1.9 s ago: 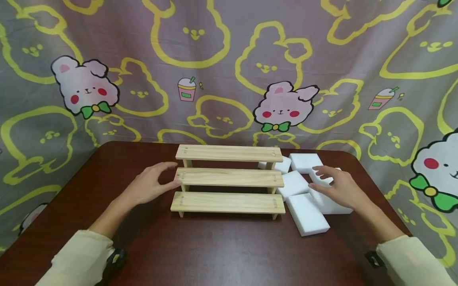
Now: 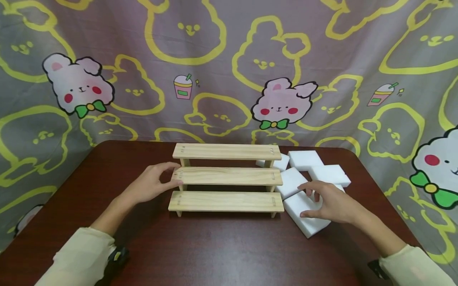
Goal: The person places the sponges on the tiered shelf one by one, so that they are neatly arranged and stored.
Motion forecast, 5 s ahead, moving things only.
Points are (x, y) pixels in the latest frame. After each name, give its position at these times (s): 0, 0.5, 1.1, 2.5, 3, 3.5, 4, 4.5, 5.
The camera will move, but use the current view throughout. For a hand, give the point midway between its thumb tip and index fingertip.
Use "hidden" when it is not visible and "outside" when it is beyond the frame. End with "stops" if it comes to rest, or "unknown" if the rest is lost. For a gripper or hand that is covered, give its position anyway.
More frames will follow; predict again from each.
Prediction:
white rectangular sponge: (306, 214) (303, 216) (304, 216) (315, 197) (319, 188) (318, 178) (313, 170) (303, 163) (294, 160)
right hand: (299, 205) (295, 210) (298, 210) (313, 193) (317, 184) (317, 178) (314, 172) (303, 166) (295, 161)

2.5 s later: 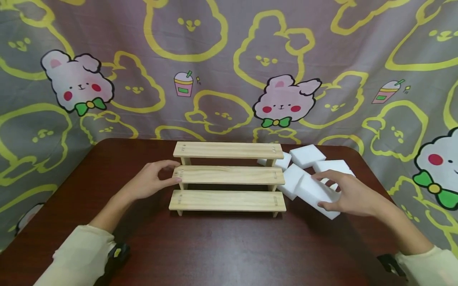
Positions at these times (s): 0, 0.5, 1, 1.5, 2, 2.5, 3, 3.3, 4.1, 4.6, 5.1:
white rectangular sponge: (318, 197) (321, 187) (320, 178) (316, 169) (305, 163) (296, 159) (291, 158) (286, 157) (272, 153) (263, 151) (256, 150)
right hand: (316, 192) (319, 184) (320, 178) (317, 171) (306, 165) (297, 161) (291, 159) (287, 159) (275, 155) (265, 152) (259, 151)

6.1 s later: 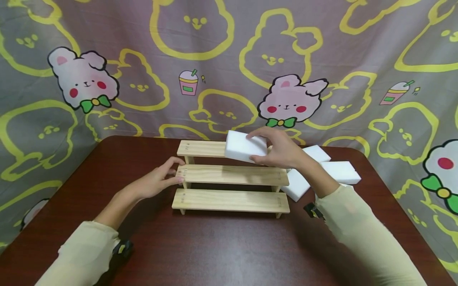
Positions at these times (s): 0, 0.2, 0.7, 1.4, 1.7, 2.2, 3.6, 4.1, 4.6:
white rectangular sponge: (246, 147) (243, 146) (237, 145) (225, 142) (218, 141) (213, 142) stops
right hand: (249, 149) (246, 148) (239, 147) (227, 144) (220, 143) (215, 143) (211, 143) (212, 143) (218, 140)

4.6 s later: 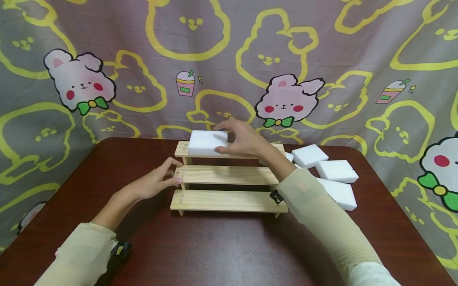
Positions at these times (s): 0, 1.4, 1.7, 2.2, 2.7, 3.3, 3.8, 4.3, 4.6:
right hand: (215, 140) (277, 152) (291, 157) (302, 166) (303, 174) (302, 176) (303, 177) stops

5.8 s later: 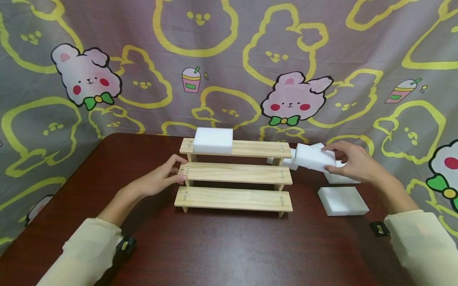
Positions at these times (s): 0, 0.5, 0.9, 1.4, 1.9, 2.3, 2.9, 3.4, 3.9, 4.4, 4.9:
white rectangular sponge: (315, 158) (313, 149) (312, 147) (312, 144) (311, 142) (308, 141) (302, 143) (291, 143) (280, 142) (272, 142) (267, 142)
right hand: (324, 160) (324, 153) (323, 150) (324, 148) (322, 146) (319, 147) (313, 146) (302, 147) (291, 145) (284, 145) (279, 144)

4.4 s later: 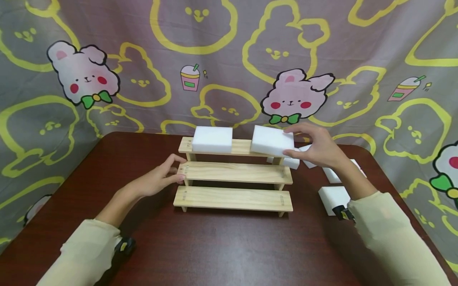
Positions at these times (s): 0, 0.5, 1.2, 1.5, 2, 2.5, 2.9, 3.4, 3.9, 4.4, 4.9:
white rectangular sponge: (273, 141) (268, 141) (263, 142) stops
right hand: (284, 144) (279, 143) (274, 144) (273, 144) (273, 144) (273, 144) (280, 141) (301, 144) (327, 157) (345, 167) (352, 172)

